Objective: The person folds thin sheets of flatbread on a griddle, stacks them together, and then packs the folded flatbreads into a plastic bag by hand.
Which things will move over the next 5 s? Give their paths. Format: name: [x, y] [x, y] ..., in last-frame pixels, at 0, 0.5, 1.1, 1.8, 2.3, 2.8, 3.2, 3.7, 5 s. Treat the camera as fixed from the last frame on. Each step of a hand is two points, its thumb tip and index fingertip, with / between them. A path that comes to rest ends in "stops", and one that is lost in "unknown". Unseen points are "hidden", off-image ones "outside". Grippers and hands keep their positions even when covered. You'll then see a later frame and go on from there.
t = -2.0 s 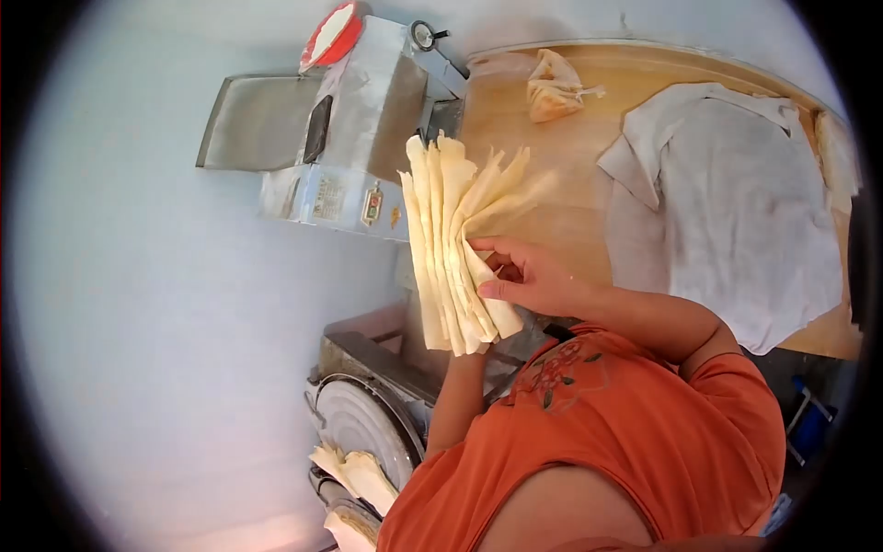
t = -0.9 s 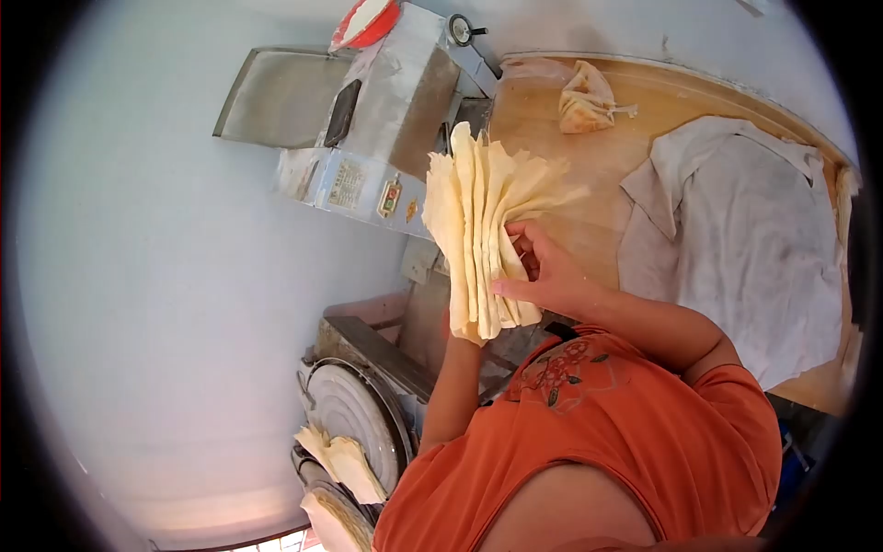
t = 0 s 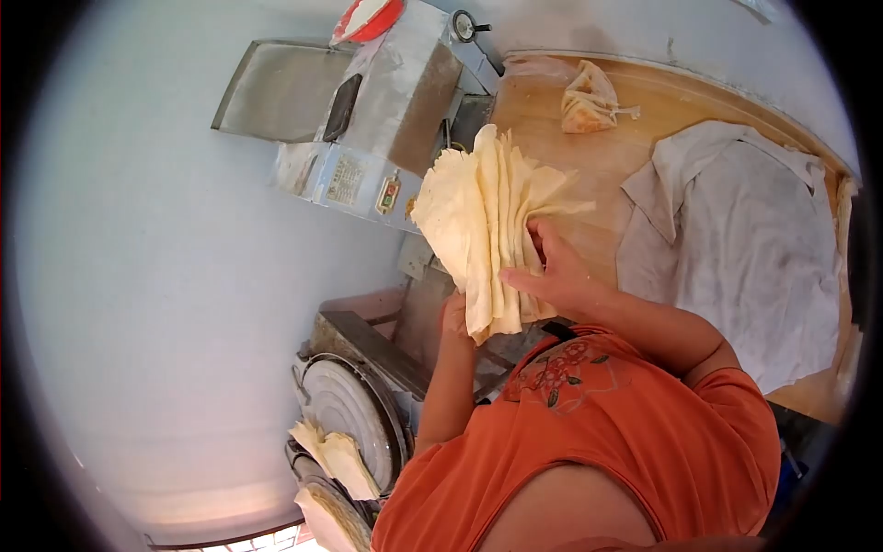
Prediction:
stack of folded flatbreads: [488, 232] [485, 224] [558, 245] [555, 250] [557, 249] [543, 232] [601, 145] [698, 235] [680, 241]
single folded flatbread: hidden hidden hidden hidden hidden [585, 293] [569, 279] [570, 258] [391, 415]
left hand: [474, 287]/[483, 267] [476, 281]/[480, 255] [549, 282]/[548, 276] [550, 294]/[545, 293] [548, 294]/[542, 294] [519, 280]/[528, 278] [550, 298]/[546, 298] [553, 293]/[549, 285] [376, 421]/[379, 399]
right hand: [506, 274]/[518, 230] [514, 257]/[531, 215] [592, 262]/[600, 237] [593, 276]/[604, 258] [594, 269]/[617, 251] [562, 237]/[555, 221] [663, 169]/[646, 152] [721, 260]/[726, 249] [420, 428]/[401, 431]

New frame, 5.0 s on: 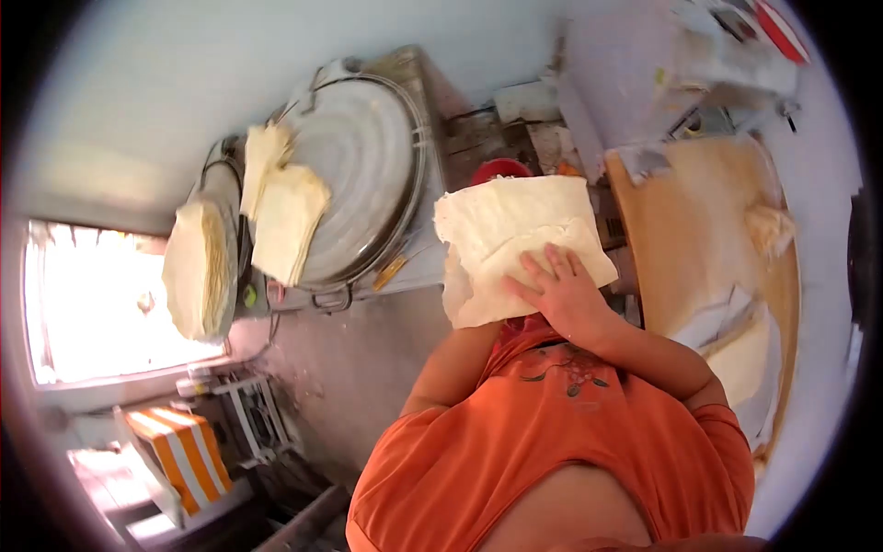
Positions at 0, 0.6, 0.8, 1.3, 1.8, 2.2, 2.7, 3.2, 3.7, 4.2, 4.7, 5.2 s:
stack of folded flatbreads: [740, 362] [740, 362] [740, 362] [740, 362] [740, 362] [740, 362] [765, 391] [760, 395] [756, 390] [757, 373] [755, 369] [751, 362]
single folded flatbread: [519, 246] [364, 261] [251, 225] [278, 227] [287, 217] [287, 217] hidden hidden hidden hidden hidden hidden
left hand: [481, 231]/[517, 211] [345, 321]/[353, 305] [339, 376]/[343, 365] [379, 408]/[382, 399] [403, 317]/[409, 307] [637, 282]/[636, 275] [707, 363]/[702, 352] [715, 365]/[714, 359] [718, 356]/[715, 348] [708, 344]/[703, 341] [715, 349]/[709, 346] [712, 349]/[709, 346]
right hand: [543, 295]/[512, 275] [321, 231]/[317, 222] [232, 209]/[233, 193] [286, 247]/[285, 244] [446, 249]/[445, 248] [758, 367]/[762, 368] [720, 405]/[714, 410] [715, 410]/[707, 411] [725, 403]/[717, 402] [735, 399]/[738, 391] stops

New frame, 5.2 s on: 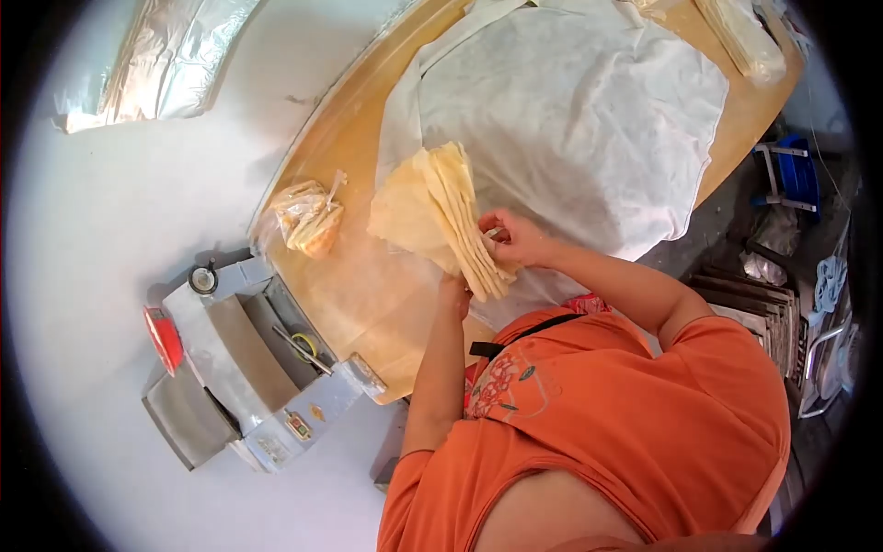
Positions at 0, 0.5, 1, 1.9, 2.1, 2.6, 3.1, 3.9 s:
stack of folded flatbreads: [439, 217] [437, 216] [436, 217] [467, 212] [462, 217] stops
left hand: [465, 264]/[467, 255] [466, 265]/[468, 256] [467, 265]/[464, 254] [476, 274]/[464, 265] [459, 288]/[453, 282] [440, 322]/[438, 315] [440, 325]/[440, 317] [388, 335]/[384, 308]
right hand: [488, 249]/[479, 229] [487, 250]/[487, 236] [483, 250]/[485, 228] [528, 233]/[528, 206] [515, 153]/[528, 149] outside unknown

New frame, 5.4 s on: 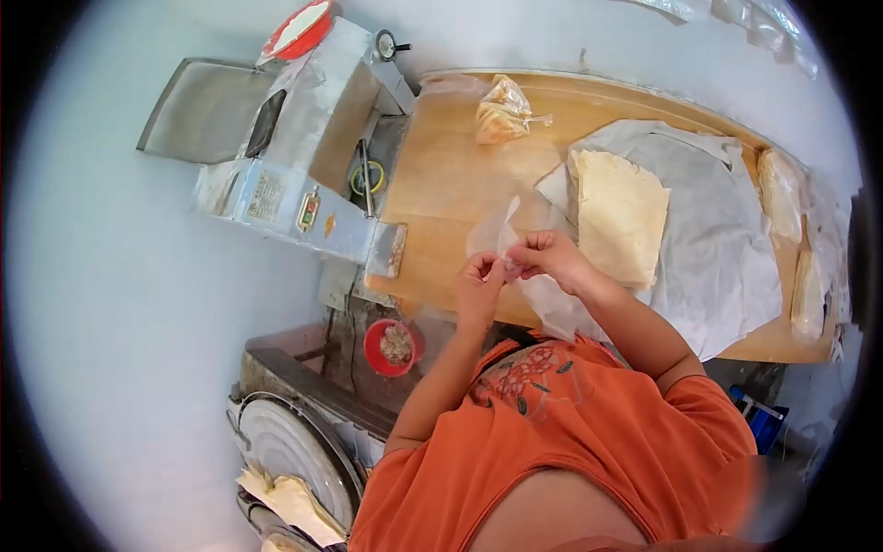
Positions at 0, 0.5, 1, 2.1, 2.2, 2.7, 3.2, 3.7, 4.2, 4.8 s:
clear plastic bag: [531, 269] [536, 263] [504, 251] [520, 283] [518, 274] [490, 255] [483, 258] [506, 258] [511, 254] [491, 249]
left hand: [501, 261]/[504, 258] [480, 257]/[485, 254] [374, 265]/[381, 264] [455, 311]/[465, 284] [455, 294]/[458, 272] [477, 278]/[478, 261] [485, 284]/[473, 258] [493, 291]/[492, 271] [493, 255]/[491, 243] [597, 220]/[585, 215]
right hand: [512, 248]/[515, 257] [523, 229]/[518, 236] [617, 179]/[616, 184] [545, 228]/[532, 228] [531, 207]/[518, 207] [517, 237]/[502, 238] [508, 249]/[502, 250] [496, 208]/[488, 204] [542, 255]/[533, 250] [646, 219]/[666, 222]

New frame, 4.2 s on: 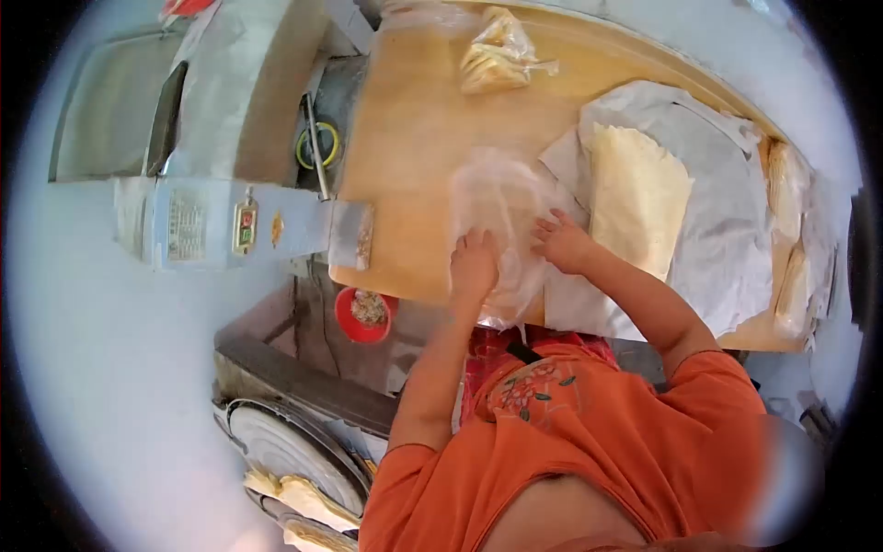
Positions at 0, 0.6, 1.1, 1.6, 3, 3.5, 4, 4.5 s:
stack of folded flatbreads: [637, 201] [632, 207] [632, 210] [654, 198] [623, 273] [615, 277] [607, 289] [608, 294]
clear plastic bag: [504, 235] [482, 227] stops
left hand: [490, 252]/[486, 235] [621, 221]/[602, 204] [622, 216]/[609, 209] [634, 214]/[631, 203] [604, 250]/[586, 210] [600, 273]/[588, 232] [574, 294]/[566, 263] [590, 305]/[586, 305]
right hand: [549, 252]/[538, 245] [671, 220]/[684, 217] [676, 218]/[681, 210] [705, 223]/[699, 204] [678, 242]/[676, 219] [658, 264]/[668, 252] [655, 307]/[656, 301] [665, 297]/[659, 288]

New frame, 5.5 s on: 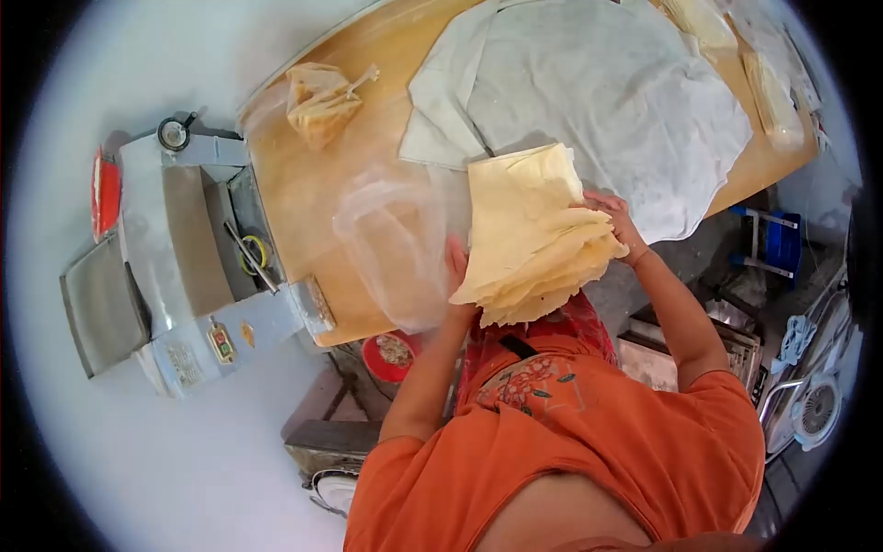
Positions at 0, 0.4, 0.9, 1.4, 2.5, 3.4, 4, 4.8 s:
stack of folded flatbreads: [533, 237] [533, 244] [526, 199] [504, 215] [409, 299] [397, 239] [389, 241] [356, 255]
clear plastic bag: [393, 246] [393, 246] [393, 246] [393, 246] [393, 246] [379, 262] [383, 260] [376, 253]
left hand: [493, 263]/[481, 239] [492, 272]/[488, 254] [485, 208]/[482, 220] [493, 222]/[491, 219] [398, 317]/[383, 320] [359, 351]/[366, 345] [363, 374]/[371, 368] [370, 375]/[382, 377]
right hand: [585, 242]/[575, 216] [592, 256]/[578, 240] [572, 198]/[576, 200] [548, 265]/[554, 249] [418, 289]/[415, 291] [403, 240]/[398, 236] [397, 231]/[399, 224] [360, 143]/[341, 123]

